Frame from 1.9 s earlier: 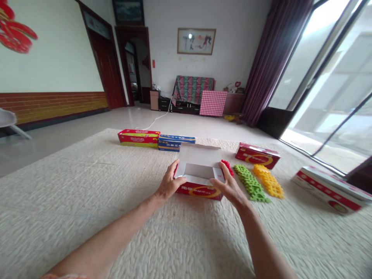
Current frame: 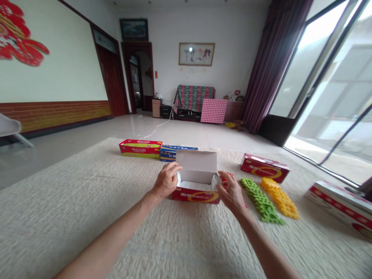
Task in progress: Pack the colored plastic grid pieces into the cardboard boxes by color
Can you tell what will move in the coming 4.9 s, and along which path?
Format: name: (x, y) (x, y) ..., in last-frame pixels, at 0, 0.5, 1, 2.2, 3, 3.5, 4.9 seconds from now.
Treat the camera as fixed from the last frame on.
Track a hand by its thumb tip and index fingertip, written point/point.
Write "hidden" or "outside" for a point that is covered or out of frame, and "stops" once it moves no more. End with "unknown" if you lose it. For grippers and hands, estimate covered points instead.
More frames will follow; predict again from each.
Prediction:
left hand: (175, 175)/(183, 169) (181, 175)/(190, 170) (179, 171)/(188, 173) (177, 171)/(187, 169) (179, 167)/(188, 165) (184, 168)/(192, 166) (184, 168)/(192, 166)
right hand: (221, 185)/(218, 173) (220, 184)/(214, 172) (219, 181)/(214, 173) (219, 182)/(214, 171) (218, 176)/(215, 168) (242, 183)/(238, 183) (245, 205)/(241, 202)

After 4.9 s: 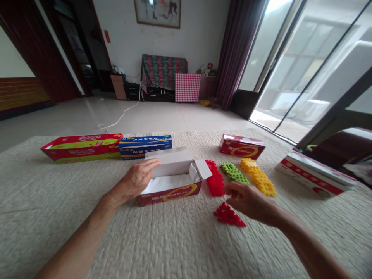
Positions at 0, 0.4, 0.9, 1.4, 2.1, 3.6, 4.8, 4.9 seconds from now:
red square grid piece: (216, 188) (217, 189) (218, 188) (204, 171) (161, 181) (159, 185) stops
red square grid piece: hidden hidden hidden hidden hidden (227, 170) (167, 179) (165, 181)
right hand: (229, 199)/(225, 197) (218, 195)/(214, 181) (220, 194)/(218, 182) (204, 178)/(201, 165) (166, 185)/(162, 181) (224, 176)/(222, 166) (165, 184)/(170, 183) (159, 189)/(165, 182)

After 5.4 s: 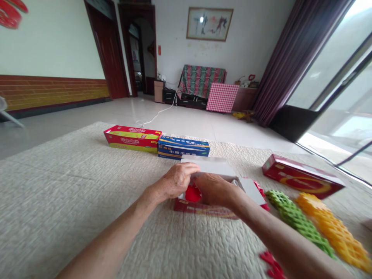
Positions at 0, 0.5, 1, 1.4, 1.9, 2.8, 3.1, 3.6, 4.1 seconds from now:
red square grid piece: (208, 194) (216, 198) stops
red square grid piece: hidden (262, 211) (262, 212) (259, 212) (262, 218) (210, 186) (196, 188) (194, 194) (194, 194)
left hand: (190, 175)/(204, 172) (189, 174)/(203, 172) (191, 175)/(202, 171) (190, 175)/(202, 172) (190, 175)/(203, 172) (188, 170)/(202, 165) (187, 171)/(202, 165) (189, 171)/(202, 167) (190, 172)/(200, 169)
right hand: (197, 197)/(195, 190) (275, 196)/(273, 196) (260, 216)/(260, 207) (267, 217)/(264, 210) (268, 230)/(265, 218) (211, 196)/(210, 183) (200, 193)/(200, 183) (269, 195)/(266, 191) (264, 221)/(260, 212)

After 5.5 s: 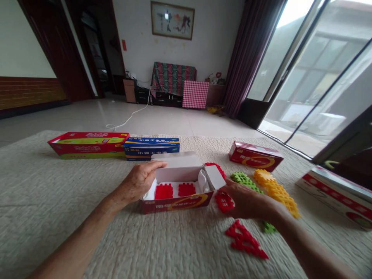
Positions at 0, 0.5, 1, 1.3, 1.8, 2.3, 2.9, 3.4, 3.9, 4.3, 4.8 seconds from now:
red square grid piece: (225, 201) (232, 165) (190, 180) (187, 188) stops
red square frame piece: hidden hidden hidden hidden hidden hidden hidden (228, 177) (232, 201) (240, 195) (188, 178)
right hand: (227, 212)/(217, 198) (228, 176)/(224, 161) (191, 188)/(190, 174) (222, 155)/(222, 153) (229, 170)/(222, 167) (207, 163)/(212, 160) (207, 165)/(210, 162) (229, 177)/(230, 172) (240, 204)/(226, 194) (242, 200)/(230, 187) (190, 189)/(185, 176)

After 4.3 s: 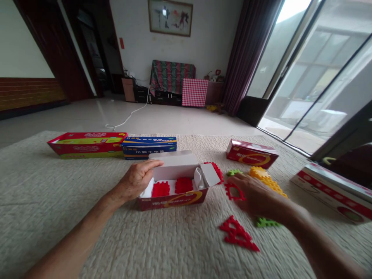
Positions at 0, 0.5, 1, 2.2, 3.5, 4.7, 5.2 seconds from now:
red square frame piece: (235, 191) (184, 175) (184, 184) stops
red square frame piece: hidden hidden hidden (222, 187) (167, 179) (162, 188) (162, 188)
red square grid piece: hidden hidden hidden hidden hidden (212, 163) (215, 155)
right hand: (236, 197)/(226, 184) (186, 186)/(180, 174) (199, 170)/(195, 160) (226, 179)/(222, 181) (169, 188)/(163, 179) (212, 169)/(206, 167) (214, 159)/(211, 157)

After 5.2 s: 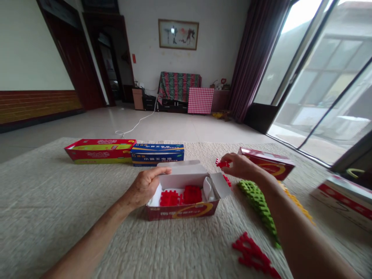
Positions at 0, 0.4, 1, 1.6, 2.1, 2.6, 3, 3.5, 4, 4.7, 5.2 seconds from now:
red square grid piece: (223, 164) (193, 186) (194, 193) (194, 193) (194, 193) (194, 193) hidden hidden hidden hidden hidden
red square grid piece: hidden hidden hidden (225, 180) (227, 181) (229, 162) (196, 186) (193, 191) (193, 191) (193, 191) hidden
red square grid piece: hidden hidden hidden hidden hidden (228, 185) (228, 184) (228, 183) (227, 182) (222, 165) (171, 189)
right hand: (223, 168)/(220, 166) (200, 193)/(195, 186) (220, 173)/(214, 169) (222, 186)/(221, 186) (225, 188)/(223, 186) (225, 168)/(225, 163) (200, 194)/(196, 187) (204, 189)/(201, 183) (228, 186)/(221, 182) (223, 172)/(218, 165) (175, 196)/(171, 189)

